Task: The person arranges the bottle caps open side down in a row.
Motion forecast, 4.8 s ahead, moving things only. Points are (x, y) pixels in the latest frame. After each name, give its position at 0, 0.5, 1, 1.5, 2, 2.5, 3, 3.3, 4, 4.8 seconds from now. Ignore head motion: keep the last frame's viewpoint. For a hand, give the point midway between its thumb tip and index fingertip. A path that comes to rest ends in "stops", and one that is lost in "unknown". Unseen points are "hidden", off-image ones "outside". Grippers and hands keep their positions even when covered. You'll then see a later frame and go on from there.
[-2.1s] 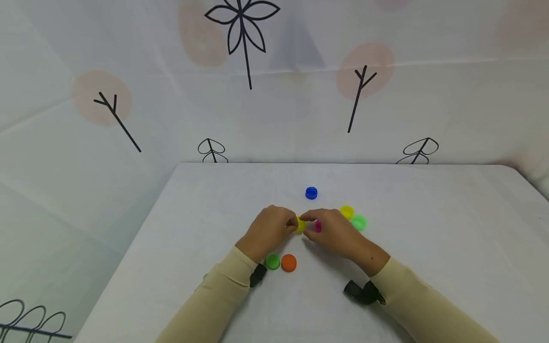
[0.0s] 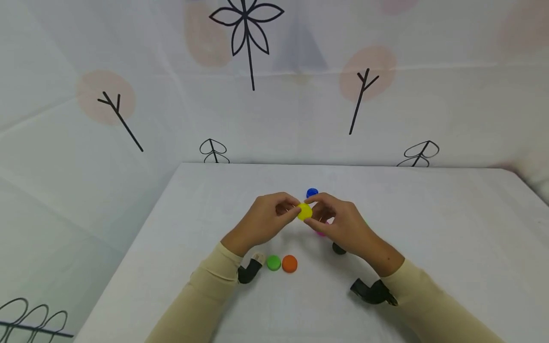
yellow bottle cap: (305, 212) (306, 214) (308, 222) (307, 236) (306, 251) (306, 261) (306, 266) stops
left hand: (309, 211) (311, 211) (312, 225) (310, 240) (308, 256) (308, 266) stops
right hand: (314, 214) (315, 218) (318, 227) (316, 241) (316, 256) (317, 265) (315, 270) stops

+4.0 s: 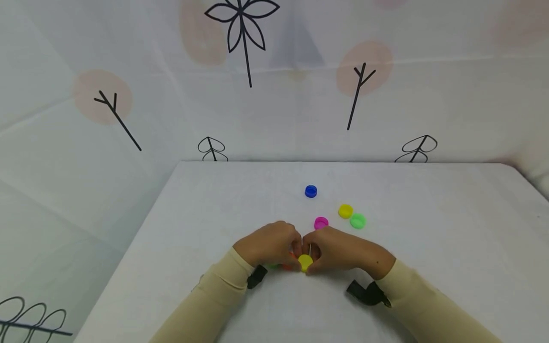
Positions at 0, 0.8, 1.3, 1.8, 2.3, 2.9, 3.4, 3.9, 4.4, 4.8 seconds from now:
left hand: (306, 266) (306, 265) (309, 256) (308, 219) (311, 199) (313, 192) (313, 194) (314, 193) (322, 187) (327, 191)
right hand: (314, 267) (312, 267) (321, 244) (328, 207) (326, 194) (322, 190) (321, 193) (321, 193) (324, 187) (329, 191)

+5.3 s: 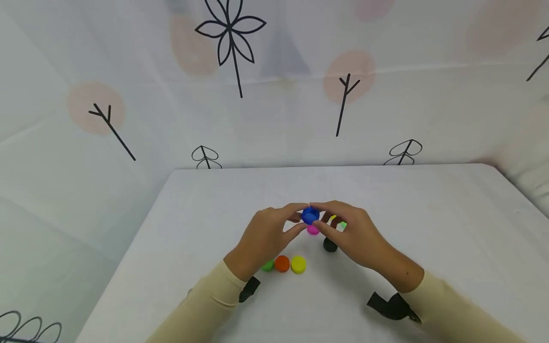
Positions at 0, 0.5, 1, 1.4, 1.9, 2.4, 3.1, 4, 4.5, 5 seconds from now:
blue bottle cap: (311, 215) (313, 229) (312, 231) (312, 231) (313, 232) (314, 231) (315, 236) (315, 252) (313, 260) (314, 262)
left hand: (316, 220) (320, 233) (319, 235) (318, 235) (319, 238) (319, 233) (320, 239) (321, 255) (319, 262) (318, 263)
right hand: (320, 218) (322, 231) (321, 234) (322, 233) (323, 233) (324, 229) (323, 242) (323, 257) (322, 265) (323, 267)

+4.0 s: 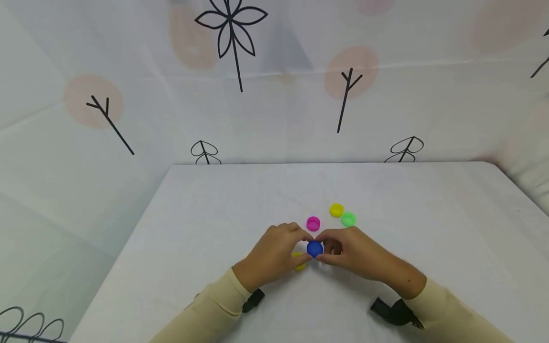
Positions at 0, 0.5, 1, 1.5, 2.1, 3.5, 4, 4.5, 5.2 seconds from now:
blue bottle cap: (315, 249) (313, 257) (314, 259) (314, 260) (314, 261) stops
black bottle cap: (330, 243) (330, 243) (330, 243) (330, 243) (330, 243) (331, 244) (329, 244) (329, 240) (328, 231)
left hand: (320, 252) (318, 259) (318, 261) (318, 262) (319, 263) (337, 247) (337, 249) (339, 244) (337, 235)
right hand: (323, 254) (322, 262) (323, 265) (323, 265) (325, 264) (342, 249) (340, 248) (338, 243) (336, 234)

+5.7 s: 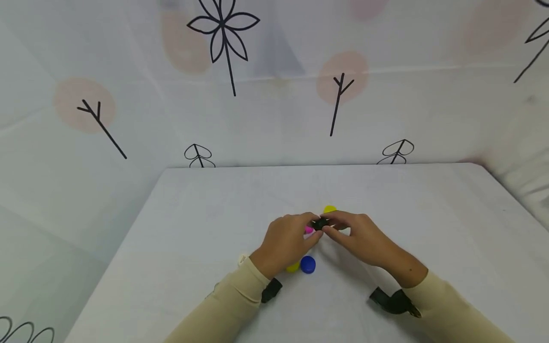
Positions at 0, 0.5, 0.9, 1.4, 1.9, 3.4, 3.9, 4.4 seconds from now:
black bottle cap: (321, 224) (321, 216) (322, 217) (324, 220) (326, 228) (324, 256) (324, 261) (324, 262)
left hand: (329, 228) (330, 218) (329, 214) (331, 218) (332, 232) (328, 260) (329, 264) (328, 265)
right hand: (330, 226) (332, 221) (331, 223) (335, 226) (336, 236) (334, 263) (334, 269) (334, 270)

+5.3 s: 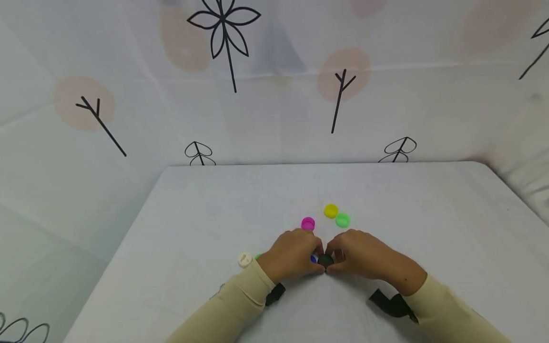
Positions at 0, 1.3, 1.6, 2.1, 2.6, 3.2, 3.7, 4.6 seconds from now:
pink bottle cap: (308, 224) (308, 224) (308, 224) (308, 224) (309, 224) (313, 226) (314, 221) (317, 204)
left hand: (329, 265) (328, 248) (321, 231) (319, 232) (318, 233) (320, 234) (320, 229) (326, 209)
right hand: (335, 270) (333, 256) (331, 237) (326, 235) (320, 227) (323, 228) (321, 226) (326, 207)

